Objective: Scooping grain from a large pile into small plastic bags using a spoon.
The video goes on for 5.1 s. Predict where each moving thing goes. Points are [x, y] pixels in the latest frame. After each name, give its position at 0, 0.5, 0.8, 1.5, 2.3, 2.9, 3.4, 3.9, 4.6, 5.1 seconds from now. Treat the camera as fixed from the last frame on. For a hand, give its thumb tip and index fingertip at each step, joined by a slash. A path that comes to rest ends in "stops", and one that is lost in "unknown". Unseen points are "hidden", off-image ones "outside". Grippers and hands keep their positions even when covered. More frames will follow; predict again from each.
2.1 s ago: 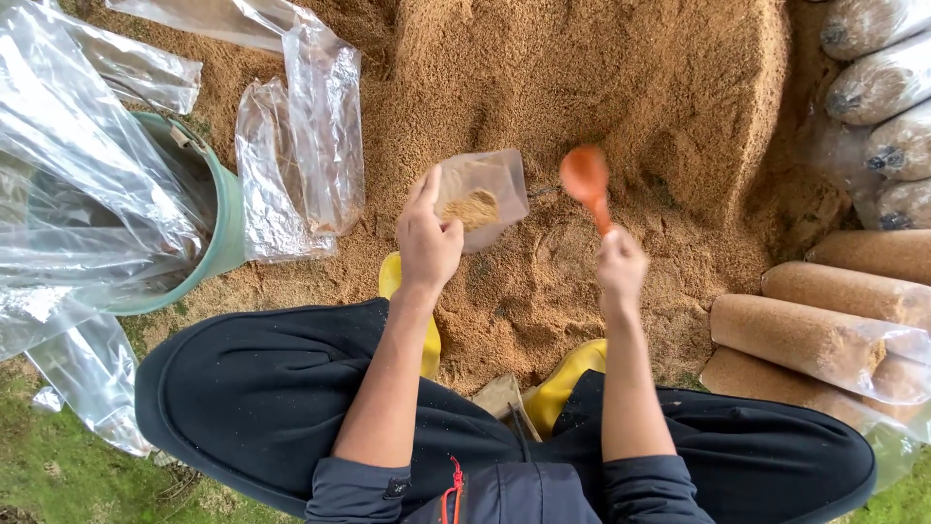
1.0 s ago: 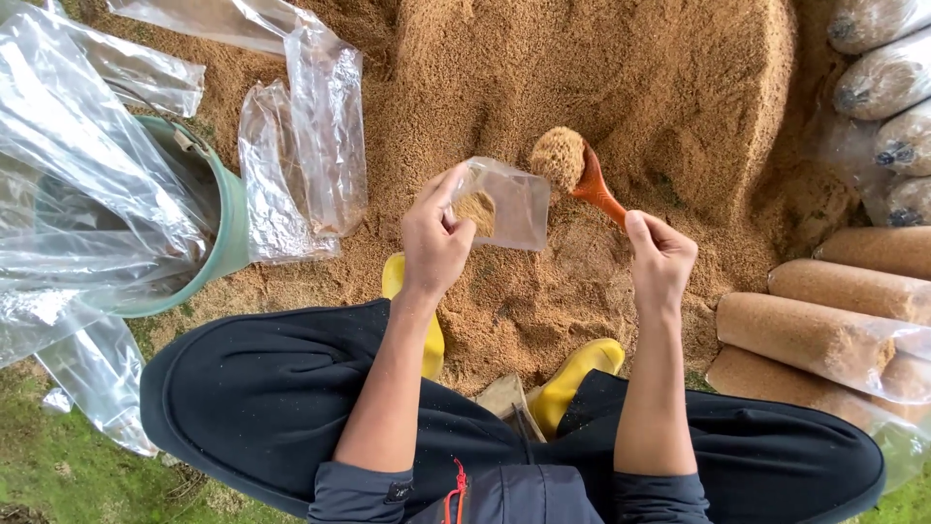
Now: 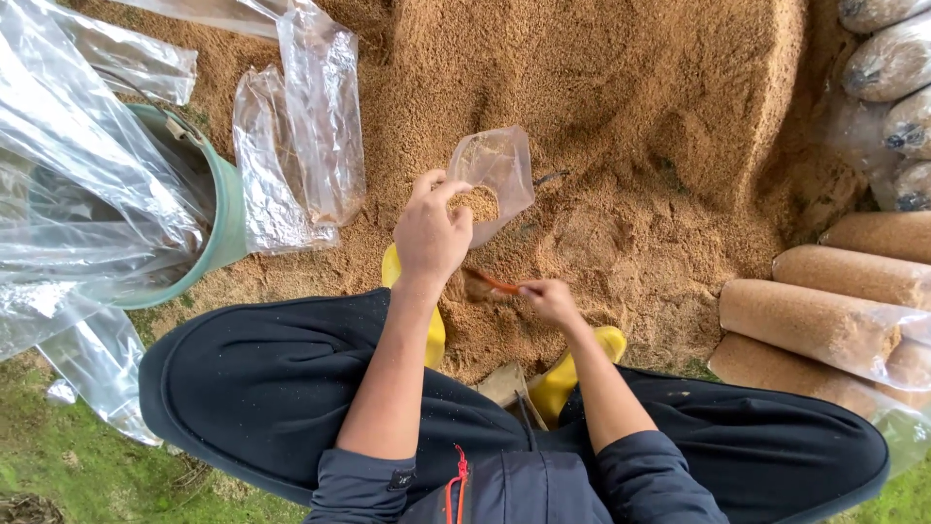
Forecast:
orange plastic spoon: [489, 281] [537, 251] [571, 219] [624, 108] [614, 36] [564, 82] [674, 69] [649, 138] [598, 159] [530, 173]
left hand: [457, 205]/[470, 194] [462, 228]/[462, 225] [491, 229]/[464, 171] [457, 220]/[469, 198] [456, 216]/[465, 196] [455, 219]/[460, 189] [455, 229]/[458, 192] [473, 229]/[474, 214] [483, 254]/[513, 197] [488, 257]/[508, 213]
right hand: [522, 296]/[515, 292] [579, 257]/[579, 256] [621, 233]/[613, 230] [667, 155]/[662, 142] [653, 65]/[649, 58] [595, 107]/[574, 81] [681, 116]/[662, 123] [642, 180]/[635, 167] [620, 190]/[610, 184] [588, 220]/[580, 204]

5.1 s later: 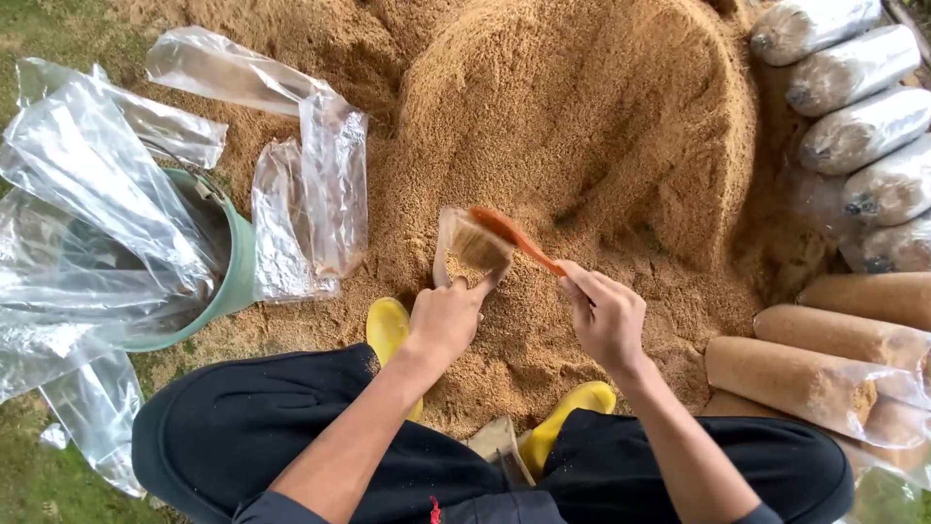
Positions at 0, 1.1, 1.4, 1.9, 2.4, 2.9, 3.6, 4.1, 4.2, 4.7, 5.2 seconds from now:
orange plastic spoon: [512, 237] [565, 236] [536, 233] [544, 277] [565, 228] [534, 217] [546, 265] [540, 239] [502, 245] [532, 281] [543, 258]
left hand: [478, 313]/[495, 272] [490, 329]/[502, 288] [487, 326]/[502, 286] [489, 301]/[494, 286] [495, 301]/[473, 295] [504, 313]/[491, 293] [480, 281]/[472, 274] [444, 263]/[423, 229] [444, 264]/[422, 230] [457, 260]/[443, 237] [477, 309]/[470, 287]
right hand: [565, 278]/[557, 263] [602, 265]/[591, 258] [583, 269]/[574, 261] [565, 303]/[558, 295] [595, 262]/[584, 251] [576, 270]/[564, 252] [572, 286]/[567, 284] [570, 274]/[559, 266] [556, 281]/[546, 275] [555, 313]/[549, 306] [571, 279]/[565, 278]

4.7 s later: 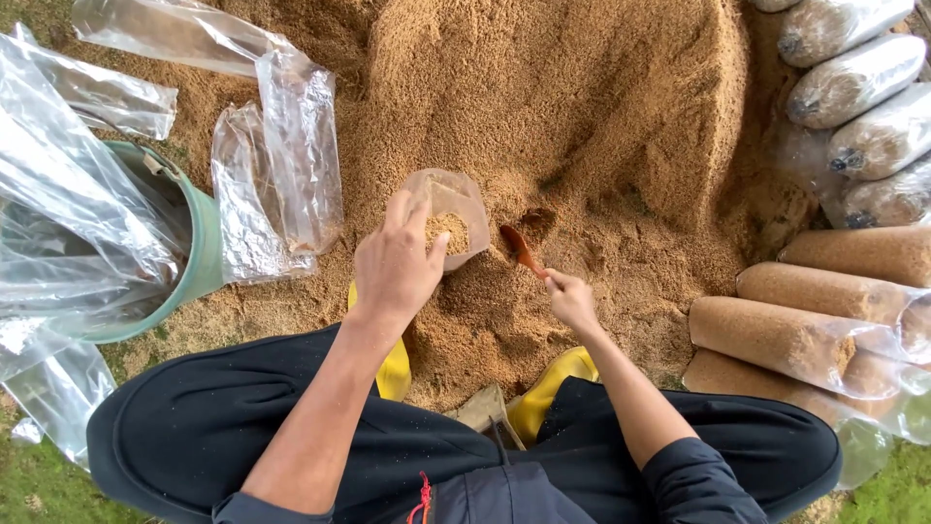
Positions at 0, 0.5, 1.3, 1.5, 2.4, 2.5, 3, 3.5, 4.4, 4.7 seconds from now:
orange plastic spoon: [521, 249] [534, 226] [535, 239] [546, 272] [538, 215] [532, 218] [541, 207] [521, 241] [543, 184] [512, 253]
left hand: [443, 231]/[427, 206] [464, 284]/[457, 259] [463, 288]/[478, 246] [463, 286]/[478, 245] [463, 287]/[476, 253] [465, 289]/[476, 256] [459, 285]/[474, 248] [448, 277]/[442, 248] [443, 274]/[429, 270] [442, 270]/[429, 264]
right hand: [544, 283]/[537, 275] [563, 248]/[556, 247] [570, 260]/[569, 257] [573, 280]/[569, 281] [581, 240]/[569, 232] [574, 246]/[562, 238] [574, 245]/[565, 233] [552, 262]/[545, 259] [570, 230]/[561, 220] [536, 277]/[531, 273]

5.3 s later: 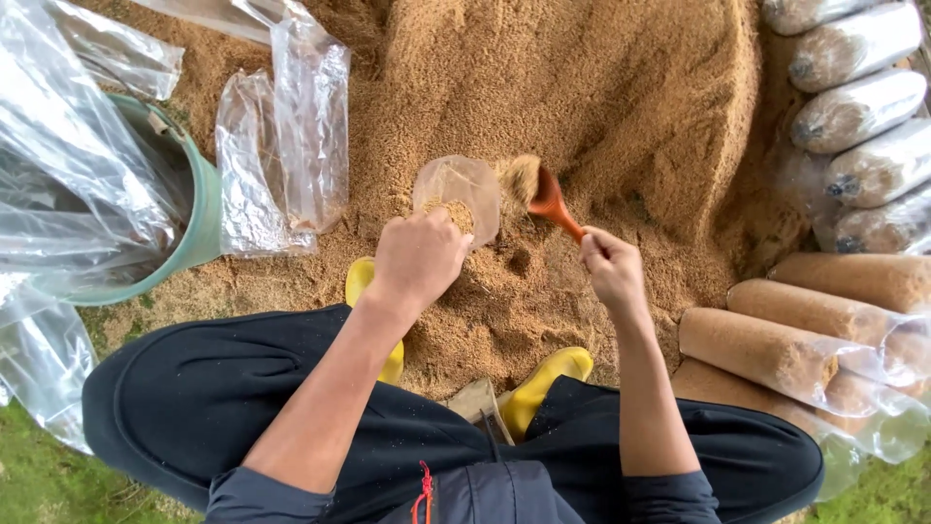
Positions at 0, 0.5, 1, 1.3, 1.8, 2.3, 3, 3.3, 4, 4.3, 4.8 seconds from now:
orange plastic spoon: [551, 204] [554, 162] [534, 217] [562, 206] [566, 193] [574, 189] [555, 198] [555, 181] [525, 243] [533, 229] [563, 180]
left hand: [460, 239]/[442, 246] [446, 226]/[445, 234] [397, 182]/[400, 213] [393, 186]/[401, 195] [424, 204]/[415, 199] [426, 210]/[418, 221] [414, 197]/[421, 192] [406, 204]/[421, 190] [438, 206]/[440, 187] [453, 206]/[441, 186] [451, 220]/[447, 177]
right hand: [584, 240]/[573, 231] [587, 216]/[577, 204] [550, 243]/[548, 239] [591, 239]/[582, 235] [601, 239]/[590, 225] [595, 233]/[591, 223] [585, 230]/[575, 223] [590, 222]/[579, 212] [545, 268]/[543, 257] [554, 253]/[552, 245] [591, 226]/[583, 213]

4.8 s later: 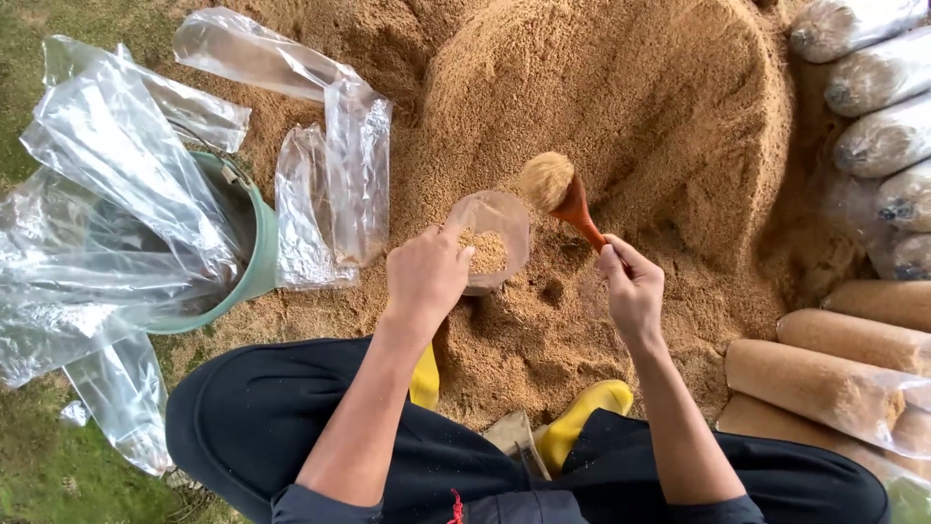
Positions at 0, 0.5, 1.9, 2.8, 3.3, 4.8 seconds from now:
orange plastic spoon: [573, 207] [578, 236] [569, 200] [583, 209] [574, 180] [565, 163]
left hand: [469, 247]/[464, 209] [471, 253]/[461, 228] [441, 254]/[439, 258] [452, 265]/[453, 253] [454, 265]/[447, 255] [487, 277]/[480, 282]
right hand: [602, 248]/[595, 236] [599, 274]/[595, 266] [594, 242]/[590, 231] [610, 240]/[602, 231] [602, 234]/[593, 222] [588, 215]/[583, 201]

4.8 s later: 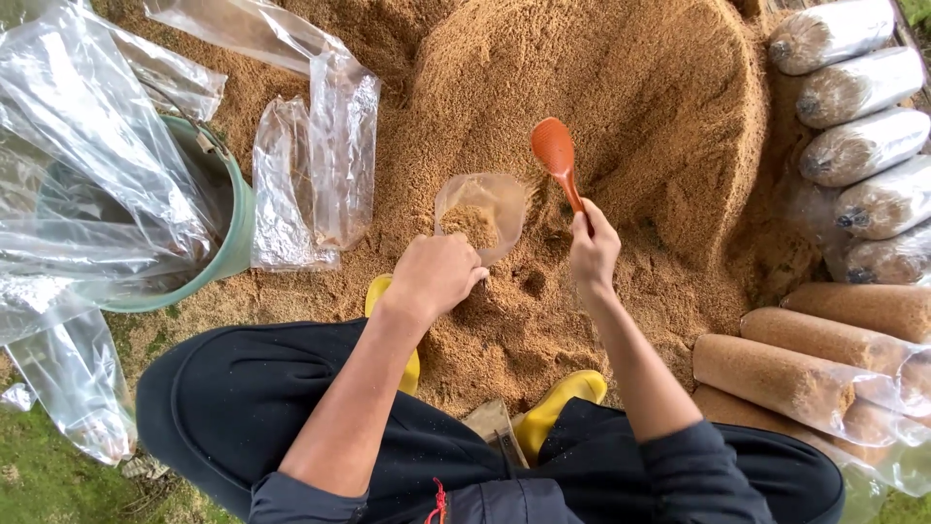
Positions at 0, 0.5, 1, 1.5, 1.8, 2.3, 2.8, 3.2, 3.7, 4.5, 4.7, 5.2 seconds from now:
orange plastic spoon: [559, 160] [527, 194] [548, 251] [543, 257] [547, 240] [568, 219] [512, 249] [575, 216] [549, 268] [550, 231] [523, 248] [553, 274]
small clear plastic bag with grain: [479, 217] [479, 221] [475, 229] [477, 283] [480, 277] [472, 246] [470, 264] [472, 264] [470, 258] stops
left hand: [478, 270]/[469, 275] [477, 264]/[467, 267] [462, 284]/[460, 287] [481, 319]/[476, 312] [510, 309]/[491, 257] [507, 278]/[492, 236] [443, 252]/[421, 246] [417, 271]/[414, 273] [437, 258]/[417, 262] [437, 266]/[430, 251] [429, 269]/[433, 247] [422, 277]/[428, 252]
right hand: [579, 213]/[574, 199] [552, 249]/[533, 226] [566, 281]/[561, 272] [558, 283]/[555, 277] [570, 269]/[566, 264] [600, 255]/[590, 248] [575, 283]/[567, 273] [606, 266]/[595, 256] [568, 300]/[565, 293] [584, 268]/[574, 258] [569, 276]/[560, 266] [576, 301]/[575, 298]

